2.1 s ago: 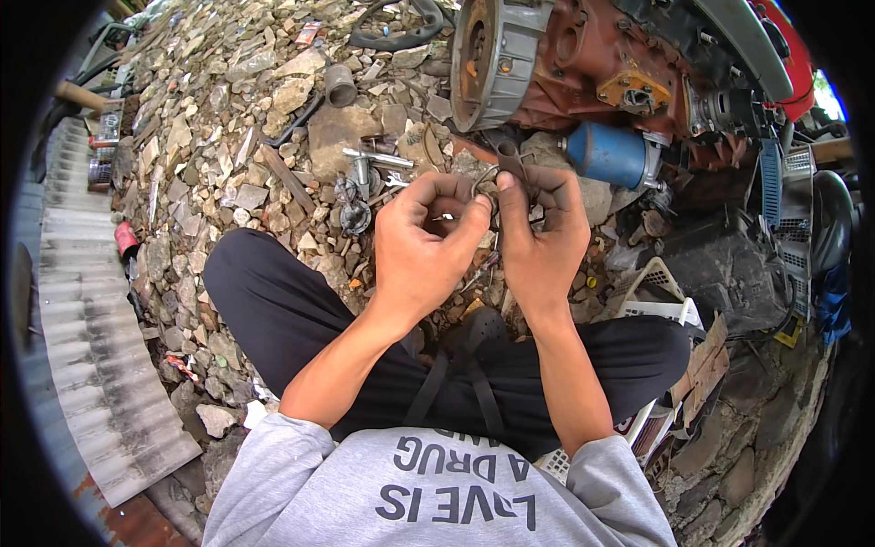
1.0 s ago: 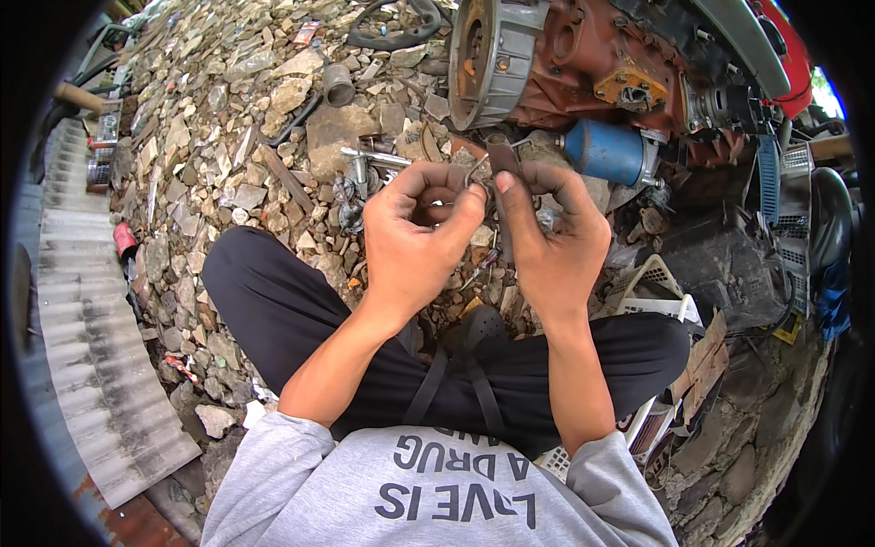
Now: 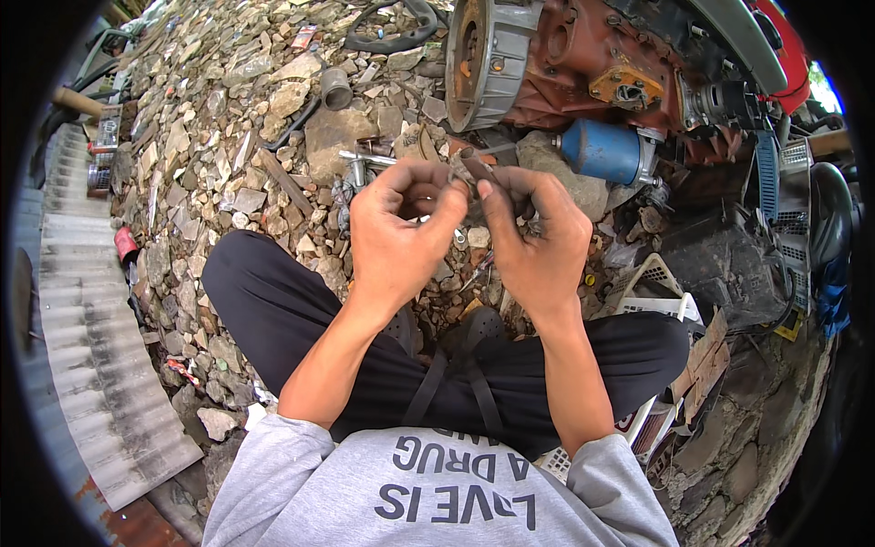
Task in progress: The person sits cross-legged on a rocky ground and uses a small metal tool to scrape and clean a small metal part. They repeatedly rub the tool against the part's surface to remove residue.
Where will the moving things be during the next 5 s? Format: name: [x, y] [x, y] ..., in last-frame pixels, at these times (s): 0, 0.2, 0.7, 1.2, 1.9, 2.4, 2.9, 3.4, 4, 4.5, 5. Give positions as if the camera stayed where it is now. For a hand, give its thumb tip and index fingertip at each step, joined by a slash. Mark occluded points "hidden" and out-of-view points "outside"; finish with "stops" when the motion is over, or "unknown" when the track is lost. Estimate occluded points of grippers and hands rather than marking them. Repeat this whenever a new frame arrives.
folded brown sandpaper strip: [480, 172] [482, 173] [488, 161] [485, 158] [509, 161] [491, 159] [485, 168] [507, 176] [492, 205] [493, 206] [486, 178]
left hand: [464, 189]/[454, 188] [465, 188]/[454, 188] [465, 188]/[459, 191] [464, 185]/[459, 189] [460, 182]/[454, 185] [472, 193]/[467, 190] [471, 192]/[467, 192] [443, 171]/[439, 172] [462, 189]/[453, 181] stops
right hand: [494, 187]/[504, 179] [495, 190]/[505, 182] [494, 184]/[506, 179] [493, 179]/[506, 176] [513, 176]/[523, 176] [498, 179]/[512, 179] [499, 181]/[513, 177] [512, 183]/[519, 158] [498, 189]/[501, 173] [498, 184]/[500, 180] [493, 181]/[505, 173]

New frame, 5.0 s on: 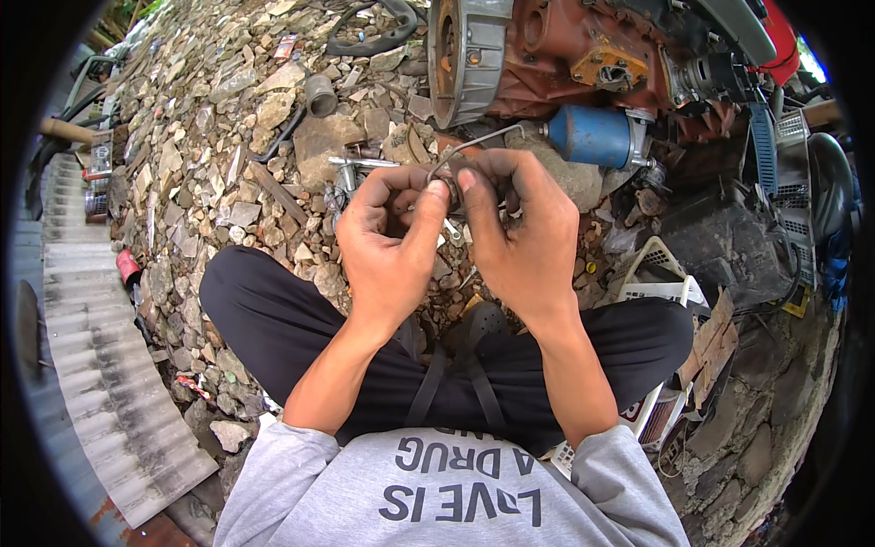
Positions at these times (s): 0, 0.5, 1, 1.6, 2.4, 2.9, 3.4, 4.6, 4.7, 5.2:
metal torsion spring with long wire arms: [440, 175] [441, 174] [441, 169] [431, 166] [424, 170] [442, 176] [444, 179] [417, 166] [420, 165] [442, 185]
left hand: [436, 186]/[432, 181] [439, 183]/[437, 183] [438, 179]/[433, 174] [427, 178]/[420, 171] [421, 179]/[417, 175] [437, 189]/[424, 184] [440, 191]/[427, 188] [417, 174]/[406, 171] [417, 174]/[408, 172] [437, 189]/[429, 189]
right hand: [469, 177]/[480, 167] [473, 183]/[486, 174] [472, 179]/[483, 171] [459, 188]/[469, 177] [477, 191]/[492, 178] [469, 187]/[483, 177] [468, 181]/[481, 168] [481, 193]/[497, 183] [478, 194]/[493, 182] [472, 181]/[486, 170]

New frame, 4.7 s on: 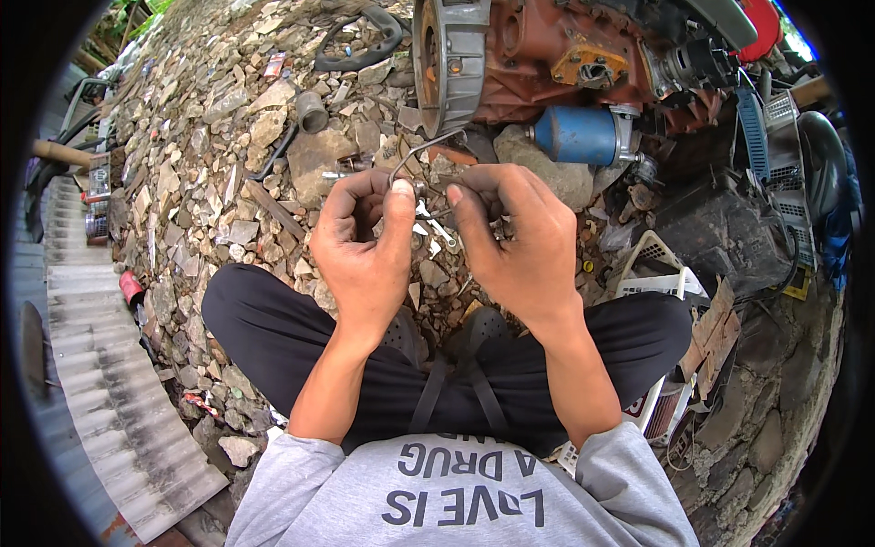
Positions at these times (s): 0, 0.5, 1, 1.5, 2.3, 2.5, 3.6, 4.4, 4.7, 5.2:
metal torsion spring with long wire arms: [403, 176] [426, 195] [420, 188] [420, 184] [422, 189] [429, 192] [436, 205] [435, 222] [437, 222] [425, 193]
folded brown sandpaper strip: [448, 183] [442, 167] [440, 174] [437, 183] [441, 188] [519, 169] [452, 172] [460, 203] [459, 195] [464, 224]
left hand: [401, 185]/[393, 184] [421, 199]/[414, 198] [410, 192]/[414, 190] [412, 192]/[415, 194] [422, 198]/[416, 191] [426, 202]/[413, 189] [433, 210]/[425, 198] [427, 223]/[417, 217] [425, 219]/[416, 211] [409, 204]/[392, 192]
right hand: [460, 200]/[473, 187] [454, 188]/[466, 177] [447, 193]/[458, 183] [447, 190]/[460, 181] [460, 192]/[471, 186] [520, 161]/[530, 157] [460, 190]/[464, 182] [455, 213]/[440, 197] [444, 216]/[429, 190] [449, 209]/[433, 173]

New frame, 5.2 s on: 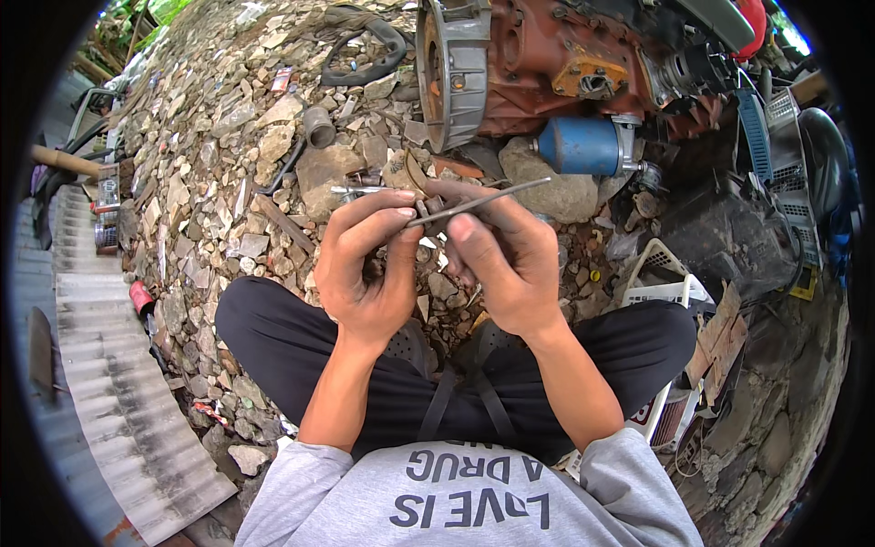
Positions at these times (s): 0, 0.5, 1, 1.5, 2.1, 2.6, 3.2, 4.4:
metal torsion spring with long wire arms: [429, 212] [441, 216] [442, 209] [413, 190] [435, 202] [436, 201] [431, 199] [418, 190]
folded brown sandpaper strip: [468, 241] [518, 230] [520, 234] [528, 216] [463, 219] [461, 225] [456, 219] [483, 234]
left hand: [415, 222]/[398, 212] [426, 226]/[407, 213] [419, 217]/[409, 208] [401, 198]/[408, 193] [430, 210]/[427, 208] [436, 214]/[427, 207] [431, 210]/[422, 204] [409, 200]/[410, 201]
right hand: [453, 227]/[437, 192] [458, 218]/[449, 209] [453, 229]/[452, 194] [538, 210]/[503, 161] [461, 209]/[460, 207] [459, 207]/[454, 213] [454, 210]/[456, 207] [486, 198]/[465, 176]

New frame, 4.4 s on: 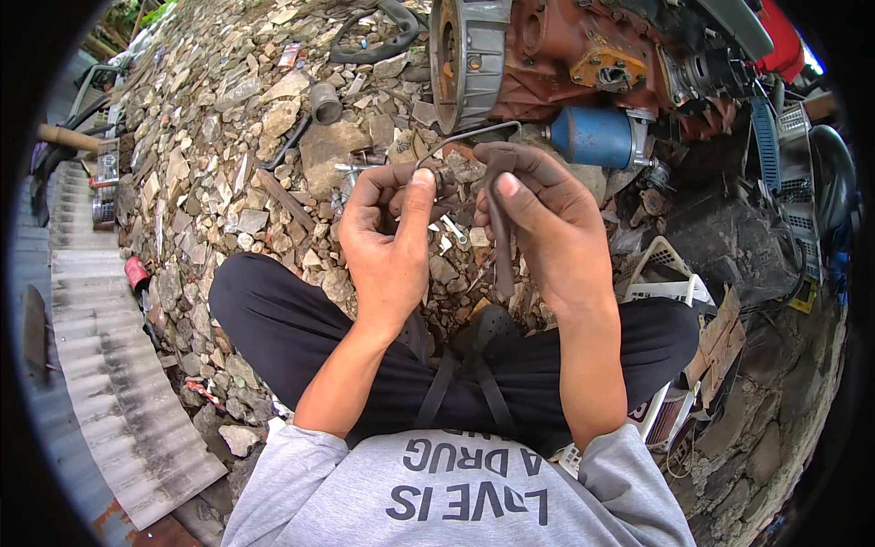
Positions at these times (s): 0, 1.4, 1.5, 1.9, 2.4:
metal torsion spring with long wire arms: [431, 167] [427, 171] [431, 171] [440, 173] [446, 177]
folded brown sandpaper strip: [498, 216] [500, 220] [496, 220] [484, 225] [475, 218]
left hand: [421, 176]/[422, 178] [421, 177]/[423, 176] [426, 177]/[425, 177] [435, 182]/[431, 181] [442, 188]/[436, 187]
right hand: [503, 178]/[481, 155] [516, 179]/[488, 159] [512, 181]/[493, 158] [483, 196]/[487, 159] [473, 189]/[478, 175]

